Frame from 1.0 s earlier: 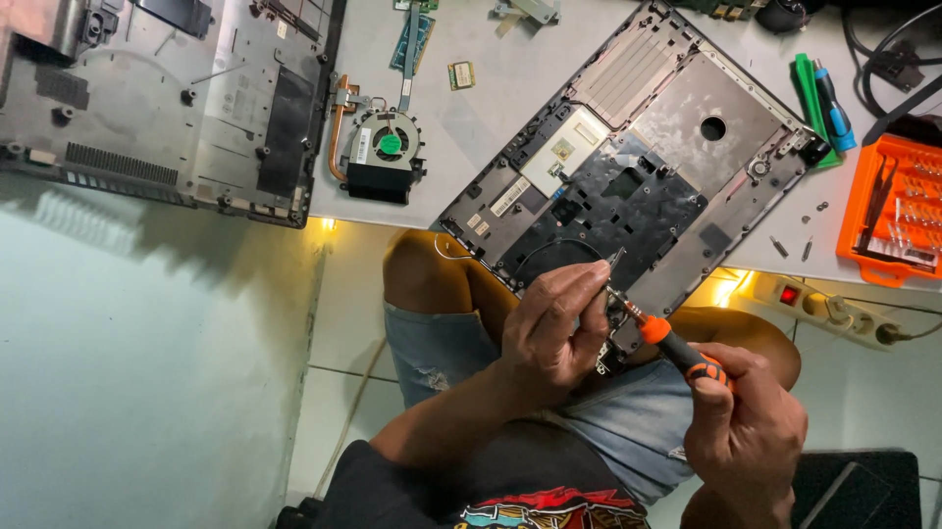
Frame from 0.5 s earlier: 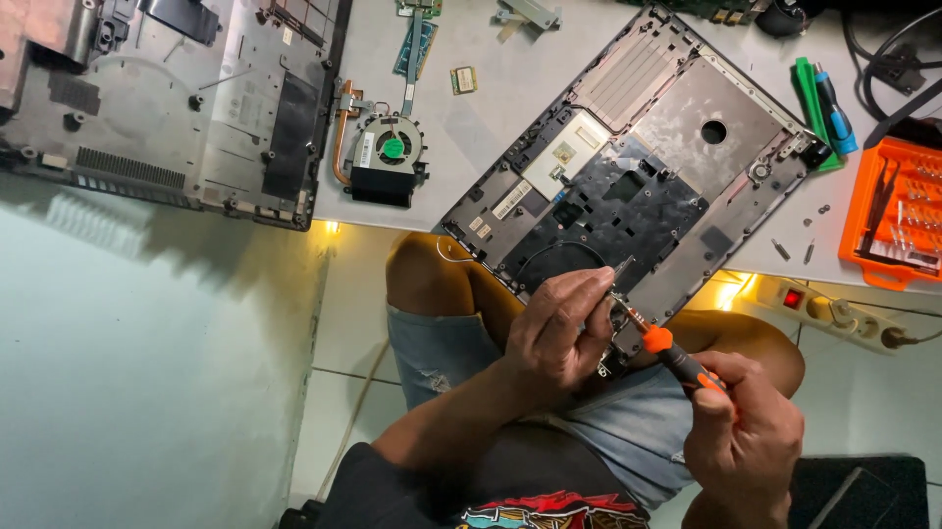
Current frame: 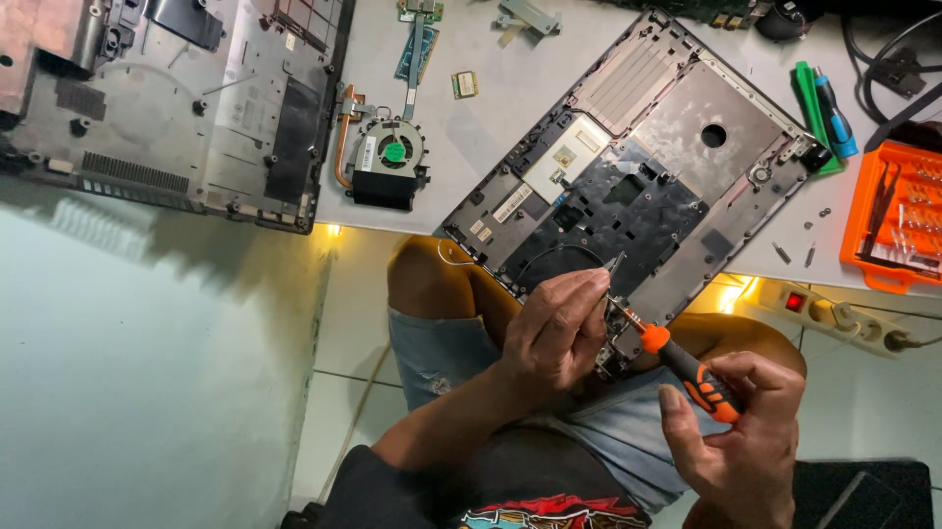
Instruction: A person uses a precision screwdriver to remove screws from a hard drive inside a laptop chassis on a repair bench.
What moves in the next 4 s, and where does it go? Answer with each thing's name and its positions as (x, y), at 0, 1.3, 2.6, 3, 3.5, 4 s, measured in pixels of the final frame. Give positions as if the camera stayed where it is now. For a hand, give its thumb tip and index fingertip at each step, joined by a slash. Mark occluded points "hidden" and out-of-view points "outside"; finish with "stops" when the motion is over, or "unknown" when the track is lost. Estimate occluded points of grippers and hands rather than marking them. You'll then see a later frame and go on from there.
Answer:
orange and black precision screwdriver: (671, 353) (671, 358) (671, 363) (669, 360) (670, 359) (759, 334)
hard drive with metal bracket: (608, 281) (612, 280) (618, 281) (614, 276) (617, 275) (577, 272)
left hand: (603, 301)/(602, 279) (607, 302)/(610, 283) (613, 309)/(618, 292) (609, 306)/(615, 287) (611, 303)/(618, 283) (540, 259)/(538, 230)
right hand: (670, 397)/(728, 365) (706, 387)/(700, 374) (688, 382)/(691, 376) (660, 381)/(703, 372) (666, 379)/(701, 368) (736, 359)/(789, 338)

